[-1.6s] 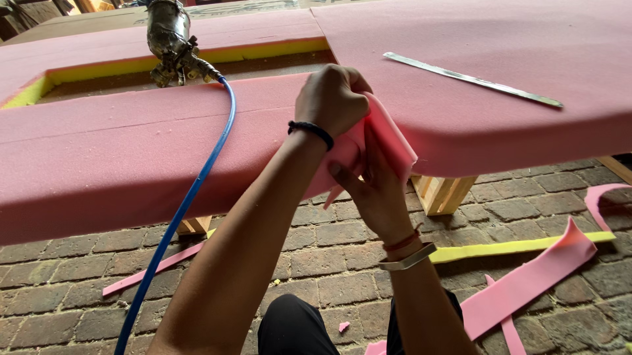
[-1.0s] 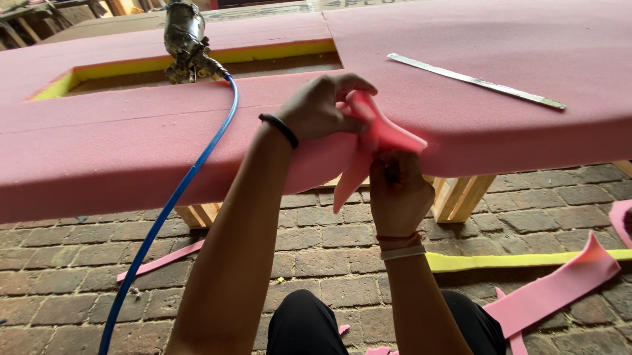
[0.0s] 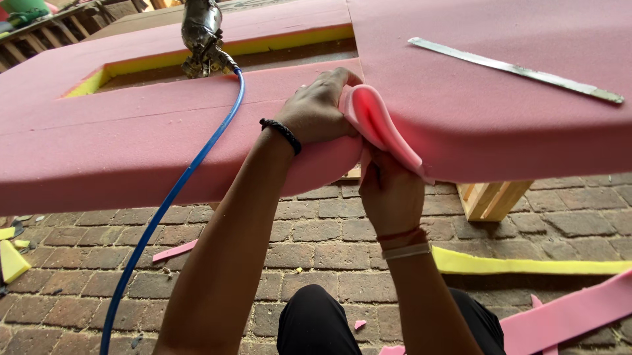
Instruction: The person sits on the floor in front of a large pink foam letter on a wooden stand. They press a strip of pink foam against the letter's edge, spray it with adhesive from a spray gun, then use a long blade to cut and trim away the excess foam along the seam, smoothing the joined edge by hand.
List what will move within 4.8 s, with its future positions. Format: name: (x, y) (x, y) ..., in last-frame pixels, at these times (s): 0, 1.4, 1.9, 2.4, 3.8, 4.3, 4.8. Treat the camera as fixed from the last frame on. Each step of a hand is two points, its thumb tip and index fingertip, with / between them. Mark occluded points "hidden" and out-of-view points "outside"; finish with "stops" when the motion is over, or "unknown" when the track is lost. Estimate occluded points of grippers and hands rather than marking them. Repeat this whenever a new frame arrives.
folded pink foam strip: (380, 126) (382, 120) (357, 100) (361, 128) (360, 141) (360, 147) (373, 150)
left hand: (367, 129)/(356, 88) (376, 152)/(380, 125) (376, 135)/(360, 128) (372, 154)/(359, 120) (371, 159)/(351, 134) (367, 157)/(349, 132) (253, 95)/(226, 112)
right hand: (360, 154)/(360, 130) (408, 215)/(441, 214) (323, 177)/(366, 145) (330, 195)/(358, 159) (346, 195)/(361, 183) (344, 209)/(347, 197) (325, 161)/(329, 159)

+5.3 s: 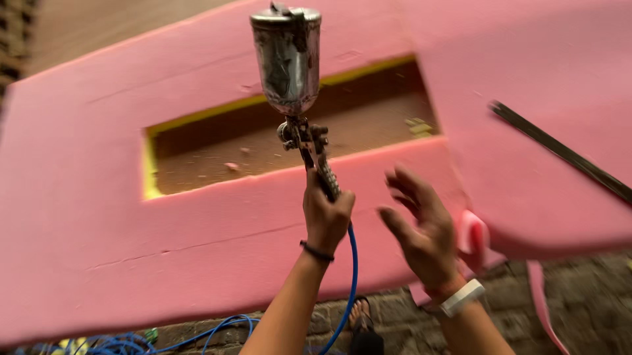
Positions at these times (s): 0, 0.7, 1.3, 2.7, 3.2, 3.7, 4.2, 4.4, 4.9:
folded pink foam strip: (474, 239) (474, 239) (465, 246) (461, 233) (466, 243) (470, 251) (469, 246) (470, 250) (476, 257)
metal spray gun: (294, 104) outside (597, 333) (517, 292) (524, 306) (533, 325) (528, 317) (534, 320) outside
blue air hose: (353, 286) outside outside outside outside outside outside outside outside
left hand: (344, 194)/(332, 167) (537, 351)/(555, 313) (442, 271)/(453, 238) (467, 277)/(466, 249) (462, 276)/(468, 248) (459, 277)/(467, 249) (460, 279)/(467, 247) (459, 276)/(469, 246) (461, 255)/(476, 232)
right hand: (385, 210)/(399, 170) outside (491, 318)/(500, 303) (475, 291)/(514, 281) (474, 305)/(510, 295) (478, 311)/(493, 308) (476, 307)/(498, 299) (478, 312)/(501, 303) (502, 350)/(537, 336)

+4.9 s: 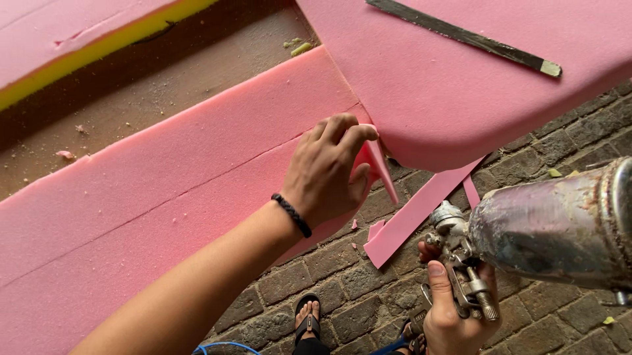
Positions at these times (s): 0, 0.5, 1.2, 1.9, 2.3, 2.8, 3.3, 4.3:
folded pink foam strip: (375, 158) (411, 158) (397, 157) (400, 151) (400, 148) (403, 159) (392, 158) (383, 147)
metal spray gun: (513, 237) (519, 253) (515, 271) (483, 257) (468, 209) (464, 201) (445, 166) (441, 156)
blue air hose: (387, 349) (249, 351) outside outside (425, 345) (424, 324) (428, 286) (423, 294)
left hand: (367, 168)/(372, 132) (384, 150)/(385, 127) (366, 152)/(436, 98) (356, 152)/(375, 151) (381, 136)/(385, 112) (368, 171)/(423, 130) (368, 159)/(446, 117) (374, 147)/(430, 118)
right hand: (436, 262)/(467, 235) (452, 275)/(481, 250) (451, 293)/(466, 274) (433, 294)/(438, 272) (417, 265)/(417, 243) (417, 258)/(417, 237) (408, 225)/(404, 207) (404, 221)/(402, 203)

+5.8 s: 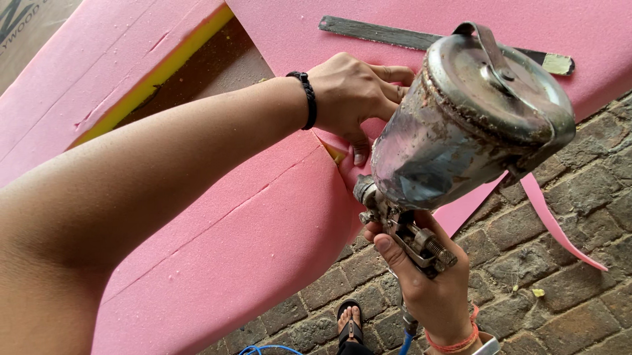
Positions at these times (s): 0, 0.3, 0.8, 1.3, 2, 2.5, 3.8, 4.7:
folded pink foam strip: (357, 163) (367, 175) (371, 185) (346, 171) hidden hidden hidden hidden
metal spray gun: (434, 153) (461, 212) (514, 269) (532, 236) outside outside outside outside
blue air hose: (406, 343) outside outside outside outside outside outside outside
left hand: (358, 163)/(419, 125) (357, 168)/(429, 136) (332, 217)/(336, 202) (346, 200)/(335, 174) outside outside outside outside
right hand: (382, 239)/(384, 217) (404, 282)/(407, 254) (449, 335)/(455, 303) (476, 338)/(473, 296) outside outside outside outside

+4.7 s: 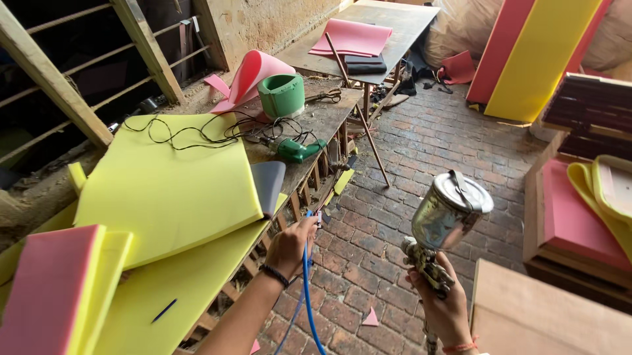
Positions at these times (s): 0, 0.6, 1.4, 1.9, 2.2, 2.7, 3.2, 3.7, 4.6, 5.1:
metal spray gun: (441, 229) (398, 92) (301, 74) (304, 82) (304, 82) (304, 82) hidden hidden hidden hidden
blue air hose: (309, 306) (380, 184) (353, 97) stops
long wooden stick: (357, 110) (357, 110) (357, 110) (357, 110) (341, 111) (469, 84) (564, 90) (605, 84) (597, 76) hidden
left hand: (314, 227)/(315, 218) (352, 159)/(355, 151) (328, 101)/(324, 102) (335, 101)/(330, 104) (345, 106)/(340, 107) (391, 108)/(391, 105) (445, 102)/(446, 102) (500, 94)/(501, 96) (550, 112)/(553, 119) (475, 135)/(473, 141)
right hand: (416, 274)/(423, 253) (401, 119)/(406, 104) (311, 81)/(308, 76) (317, 89)/(314, 84) (328, 81)/(332, 78) (462, 59)/(463, 52) (568, 67)/(574, 67) (628, 81)/outside (545, 141)/(549, 149) (435, 160)/(432, 163)

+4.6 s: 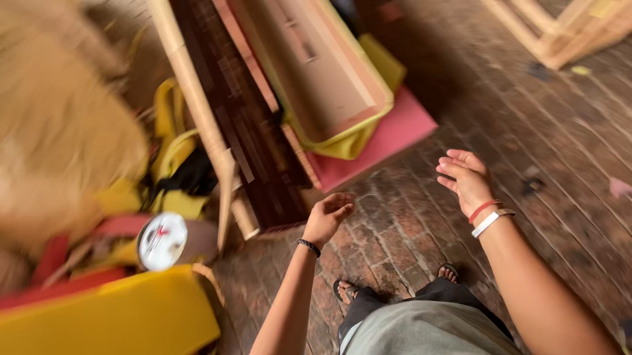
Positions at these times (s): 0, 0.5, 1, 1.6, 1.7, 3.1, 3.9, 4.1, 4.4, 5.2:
left hand: (351, 206)/(353, 198) (592, 230)/(619, 219) outside outside outside outside outside outside outside outside
right hand: (446, 164)/(448, 153) outside outside outside outside outside outside outside outside outside

